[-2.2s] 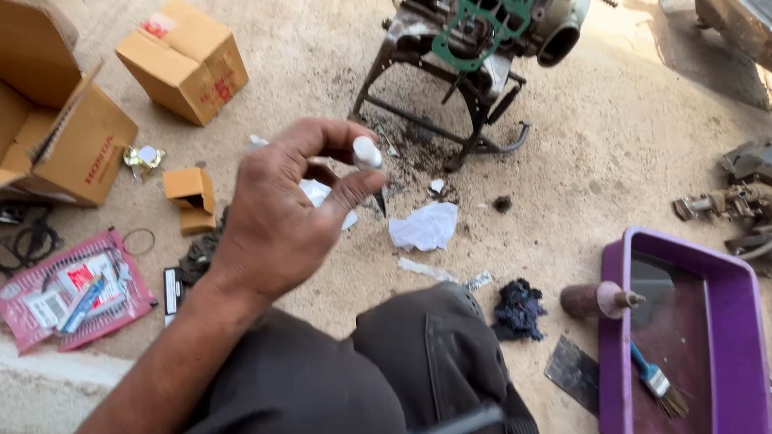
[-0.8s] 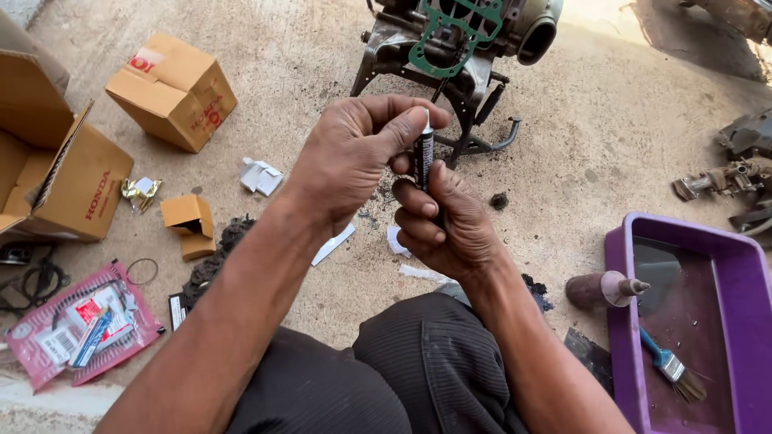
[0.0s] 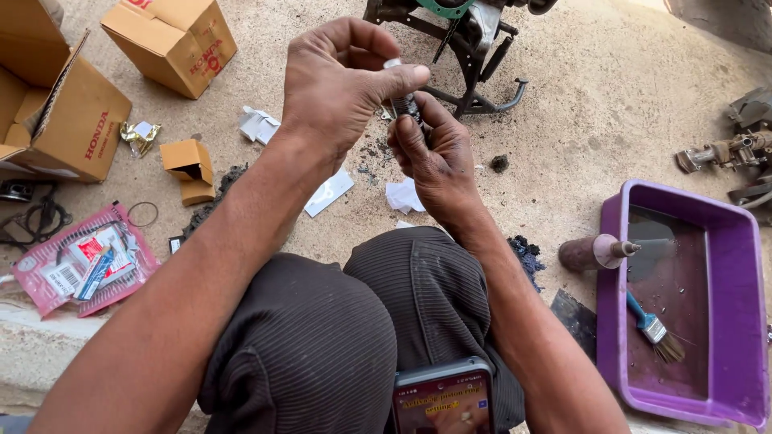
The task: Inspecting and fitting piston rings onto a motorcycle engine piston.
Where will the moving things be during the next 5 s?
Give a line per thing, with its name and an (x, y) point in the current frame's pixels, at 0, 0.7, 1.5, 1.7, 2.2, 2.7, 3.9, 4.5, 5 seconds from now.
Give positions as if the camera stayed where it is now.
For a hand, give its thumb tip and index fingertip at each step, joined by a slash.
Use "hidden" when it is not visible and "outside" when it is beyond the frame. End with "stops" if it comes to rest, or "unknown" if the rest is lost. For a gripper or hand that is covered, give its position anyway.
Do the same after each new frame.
black sealant tube with white cap: (405, 106) (418, 98) (413, 119) (410, 126) (386, 125) (406, 102) (390, 111) (386, 111) (380, 114)
smartphone in blue-grey case: (443, 404) (443, 404) (443, 404) (443, 404) (443, 404) (443, 404) (443, 404) (435, 433) outside
left hand: (418, 72)/(400, 55) (388, 77)/(402, 58) (379, 99)/(391, 89) (373, 103)/(384, 83) (366, 110)/(370, 88) (406, 90)/(409, 48) (385, 81)/(385, 65) (377, 75)/(367, 79) (375, 74)/(360, 99)
right hand: (402, 120)/(389, 104) (412, 121)/(408, 82) (390, 135)/(396, 90) (389, 142)/(400, 90) (386, 136)/(390, 113) (409, 124)/(409, 112) outside/(519, 422) outside/(493, 425) outside

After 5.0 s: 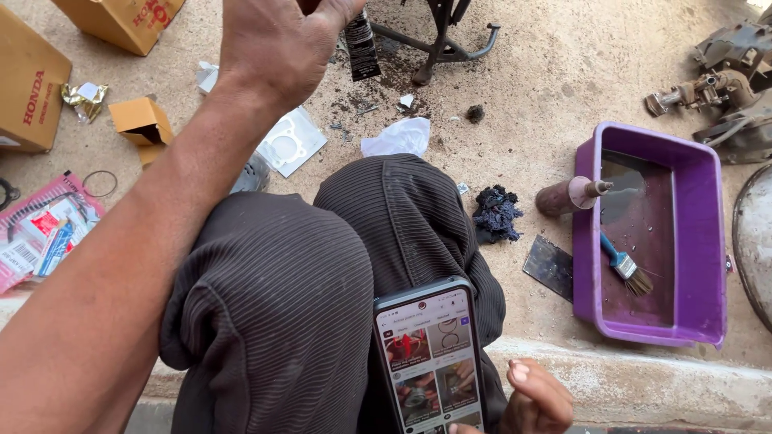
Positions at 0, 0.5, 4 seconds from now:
left hand: outside/(337, 25) (351, 8)/(341, 24) (304, 17)/(313, 32)
right hand: (477, 406)/(527, 379) (475, 406)/(479, 391) (505, 414)/(517, 383)

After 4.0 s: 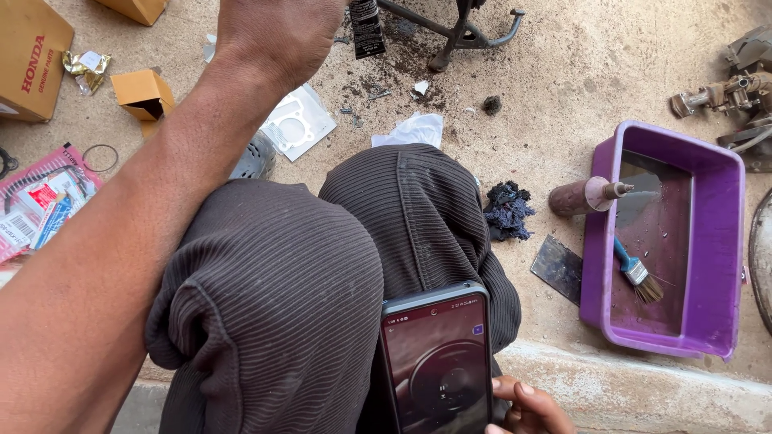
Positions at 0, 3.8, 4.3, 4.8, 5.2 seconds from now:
left hand: outside/(331, 8) outside/(334, 6) outside outside outside

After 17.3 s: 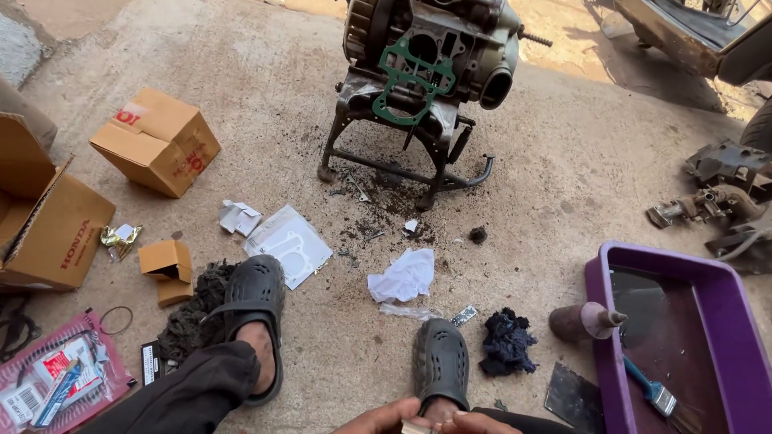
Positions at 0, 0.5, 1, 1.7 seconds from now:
silver engine piston: (417, 428) (418, 433) (414, 433) (401, 433)
left hand: (398, 405)/(419, 415) (387, 425)/(402, 403) (395, 424)/(392, 408) (386, 432)/(372, 407)
right hand: (451, 427)/(456, 409) outside/(449, 420) outside/(442, 427) outside/(435, 429)

